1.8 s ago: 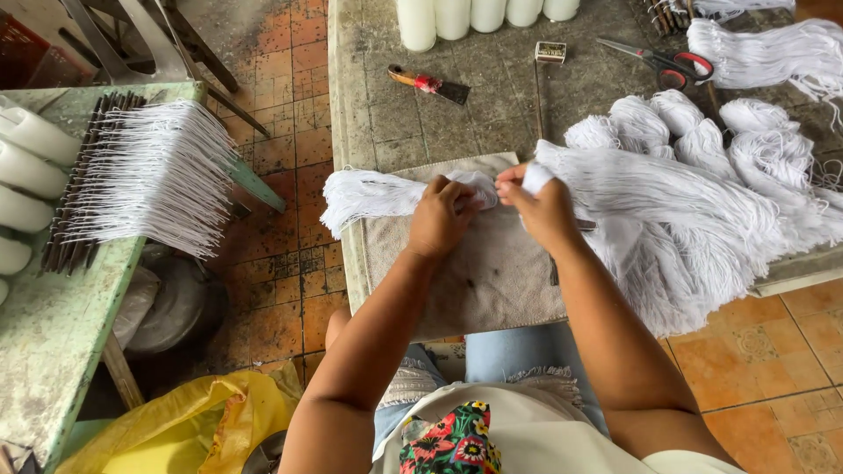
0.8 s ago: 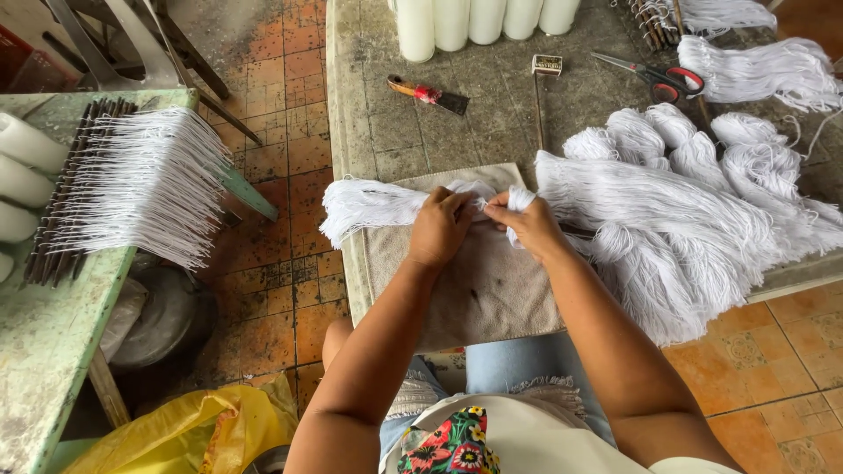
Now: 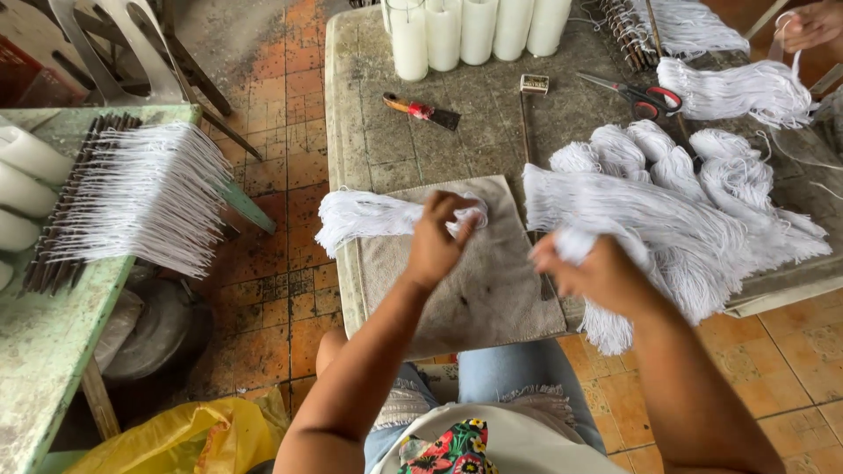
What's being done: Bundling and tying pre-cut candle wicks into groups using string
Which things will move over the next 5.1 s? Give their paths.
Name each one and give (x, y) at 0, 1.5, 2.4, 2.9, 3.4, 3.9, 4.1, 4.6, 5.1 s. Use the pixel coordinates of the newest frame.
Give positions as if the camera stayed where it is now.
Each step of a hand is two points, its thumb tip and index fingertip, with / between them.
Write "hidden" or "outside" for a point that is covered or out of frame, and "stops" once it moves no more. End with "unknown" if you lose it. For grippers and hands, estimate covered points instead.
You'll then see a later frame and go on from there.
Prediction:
bunch of looped white wicks: (580, 245) (665, 269) (651, 274) (527, 284) (551, 279) (490, 324) (489, 323) (523, 286) (528, 281)
single white wick string: (511, 237) (489, 294) (521, 251) (435, 291) (452, 290) (450, 306) (447, 306) (477, 284) (475, 280)
left hand: (481, 220)/(479, 210) (405, 297)/(404, 296) (369, 276)/(366, 273) (479, 285)/(481, 270) (461, 276)/(459, 274) (487, 309)/(491, 309) (485, 306)/(486, 306) (472, 289)/(475, 286) (476, 285)/(472, 282)
right hand: (545, 263)/(543, 256) (636, 271)/(627, 275) (648, 236)/(677, 198) (479, 280)/(480, 253) (558, 234)/(560, 215) (471, 292)/(473, 305) (471, 294)/(472, 300) (486, 282)/(484, 285) (486, 279)/(485, 279)

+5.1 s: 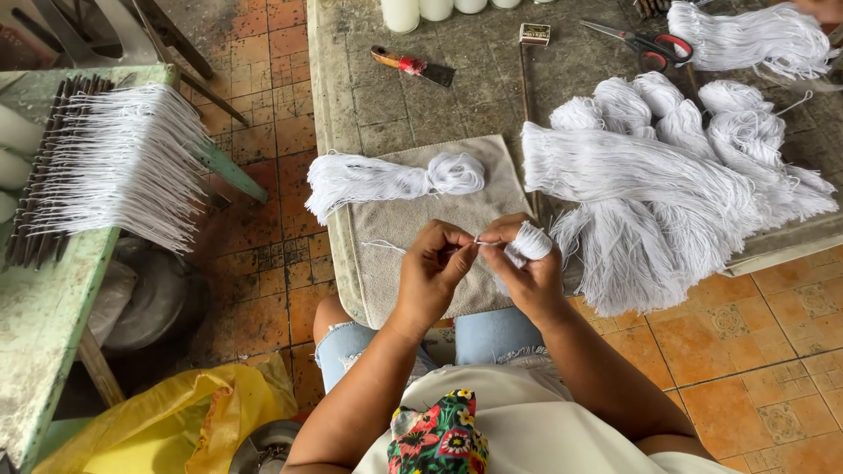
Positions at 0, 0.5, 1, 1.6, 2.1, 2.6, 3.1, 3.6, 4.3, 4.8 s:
bunch of looped white wicks: (529, 242) (506, 251) (664, 217) (510, 208) (492, 199) (525, 228) (624, 200) (552, 256) (665, 230) (657, 231)
single white wick string: (474, 242) (450, 244) (510, 229) hidden hidden hidden hidden hidden hidden hidden
single white wick string: hidden hidden hidden hidden hidden (488, 184) (526, 195) (499, 243) (483, 242) (484, 245)
left hand: (475, 248)/(471, 245) (471, 242)/(471, 237) (451, 242)/(452, 239) (463, 183)/(463, 175) (466, 192)/(465, 187) (460, 177)/(460, 177) (473, 177)/(475, 177) (468, 245)/(468, 250) (373, 229)/(369, 228) (398, 242)/(394, 241)
right hand: (486, 241)/(485, 241) (478, 279)/(488, 285) (721, 166)/(745, 133) (495, 185)/(495, 170) (468, 197)/(464, 178) (524, 183)/(524, 180) (592, 214)/(587, 211) (541, 231)/(536, 232) (638, 230)/(631, 232) (629, 228)/(624, 233)

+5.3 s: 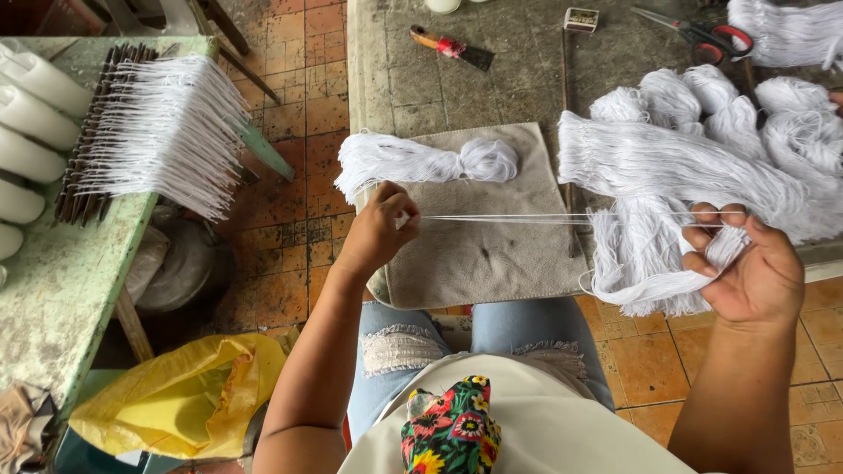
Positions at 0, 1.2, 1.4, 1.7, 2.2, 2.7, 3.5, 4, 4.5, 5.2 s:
bunch of looped white wicks: (685, 279) (561, 231) (519, 280) (555, 234) (555, 232) (569, 228) (523, 247) (543, 250) (612, 221) (537, 162)
single white wick string: (540, 219) (507, 228) (454, 223) (505, 225) (508, 229) (511, 225) (495, 232) (453, 233) hidden hidden
left hand: (418, 221)/(413, 217) (510, 236)/(506, 232) (520, 262)/(524, 254) (502, 226)/(501, 223) (511, 234)/(508, 239) (506, 230)/(503, 227) (499, 223)/(502, 229) (530, 243)/(533, 255) (513, 260)/(517, 253) (481, 166)/(480, 161)
right hand: (739, 223)/(731, 226) (522, 228)/(513, 230) (508, 238)/(500, 250) (514, 237)/(513, 237) (521, 230)/(515, 233) (529, 224)/(527, 232) (486, 262)/(489, 264) (492, 269)/(501, 216) (715, 167)/(737, 133) (511, 171)/(509, 159)

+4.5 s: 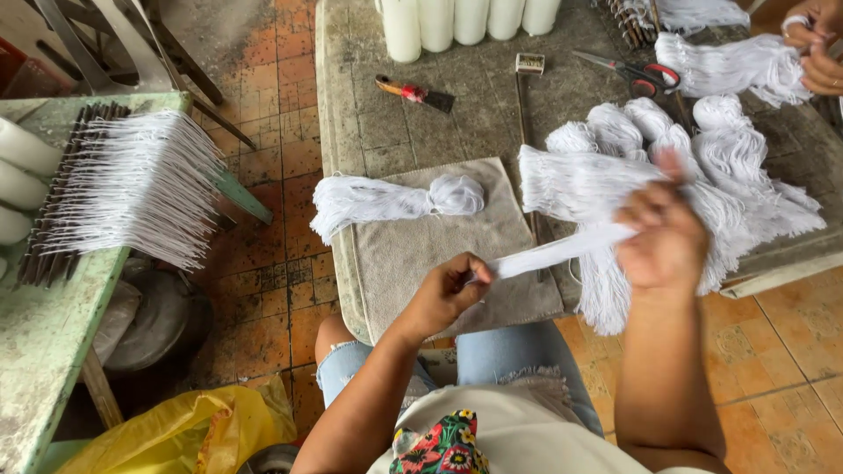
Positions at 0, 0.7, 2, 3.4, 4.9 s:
bunch of looped white wicks: (573, 246) (501, 195) (513, 212) (650, 239) (655, 283)
single white wick string: hidden hidden (470, 199) (490, 256) (510, 245)
left hand: (487, 289)/(489, 283) (451, 203)/(449, 198) (446, 192)/(444, 180) (387, 244)/(385, 254) (390, 255)/(388, 253)
right hand: (654, 192)/(668, 162) (478, 205)/(476, 195) (495, 196)/(495, 191) (618, 239)/(617, 241) (683, 234)/(683, 212)

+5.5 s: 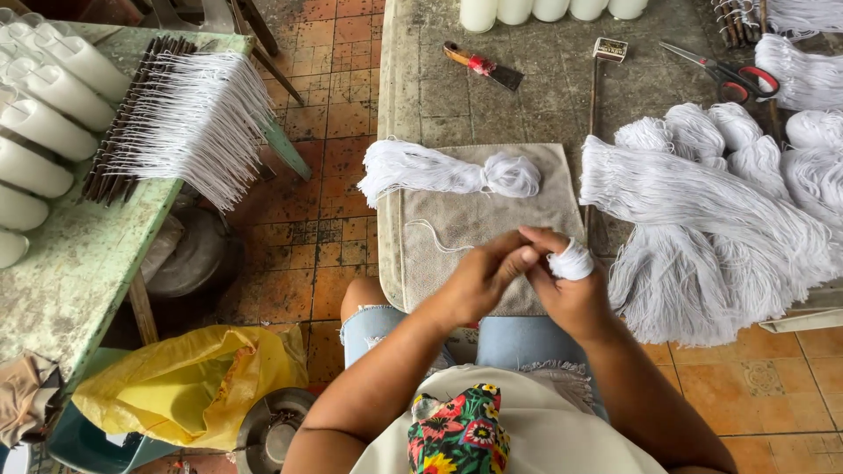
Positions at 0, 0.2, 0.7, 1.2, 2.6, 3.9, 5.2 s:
bunch of looped white wicks: (570, 261) (583, 261) (594, 267) (532, 302) (586, 262) (606, 160) (558, 174)
single white wick string: (448, 249) (451, 251) (445, 244) (459, 249) (541, 255) hidden hidden
left hand: (529, 243)/(541, 241) (540, 255)/(541, 241) (531, 257)/(528, 255) (539, 283)/(543, 283) (532, 255)/(526, 253) (473, 166)/(473, 164) (474, 174)/(476, 169)
right hand: (533, 250)/(535, 228) (536, 248)/(542, 222) (538, 257)/(552, 231) (520, 267)/(520, 275) (572, 246)/(559, 258) (564, 155)/(563, 146) (530, 181)/(528, 179)

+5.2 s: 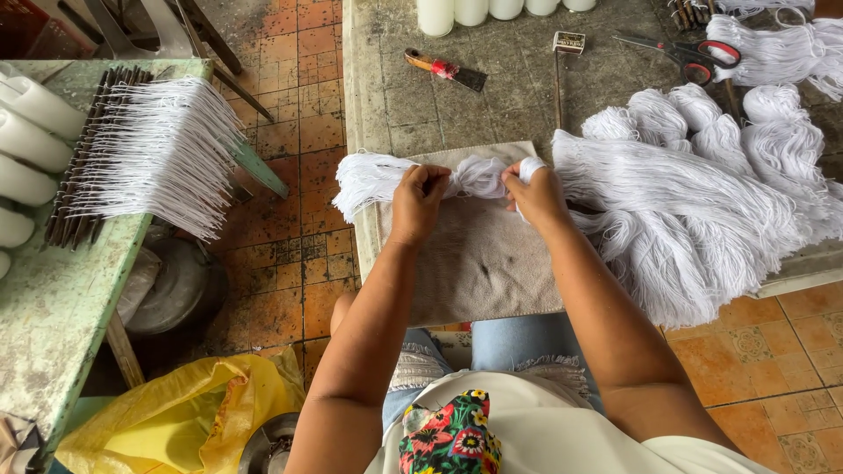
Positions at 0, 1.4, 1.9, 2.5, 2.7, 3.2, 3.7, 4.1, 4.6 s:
bunch of looped white wicks: (529, 171) (580, 230) (626, 251) (688, 239) (686, 240) (665, 263) (631, 230) (416, 308) (466, 207)
single white wick string: hidden (542, 239) (526, 236) (523, 246) (523, 248) (525, 248) (497, 217) (344, 291) (384, 280)
left hand: (446, 180)/(448, 175) (538, 227)/(554, 198) (455, 228)/(454, 230) (429, 226)/(429, 219) (430, 222)/(425, 226) (417, 234)/(413, 236) (404, 223)/(403, 221) (158, 451)/(217, 429) (285, 204)/(325, 210)
right hand: (503, 181)/(501, 179) (542, 245)/(538, 232) (598, 242)/(600, 237) (653, 236)/(657, 243) (647, 237)/(653, 243) (667, 225)/(661, 237) (619, 184)/(618, 177) (365, 315)/(358, 315) (430, 209)/(428, 207)

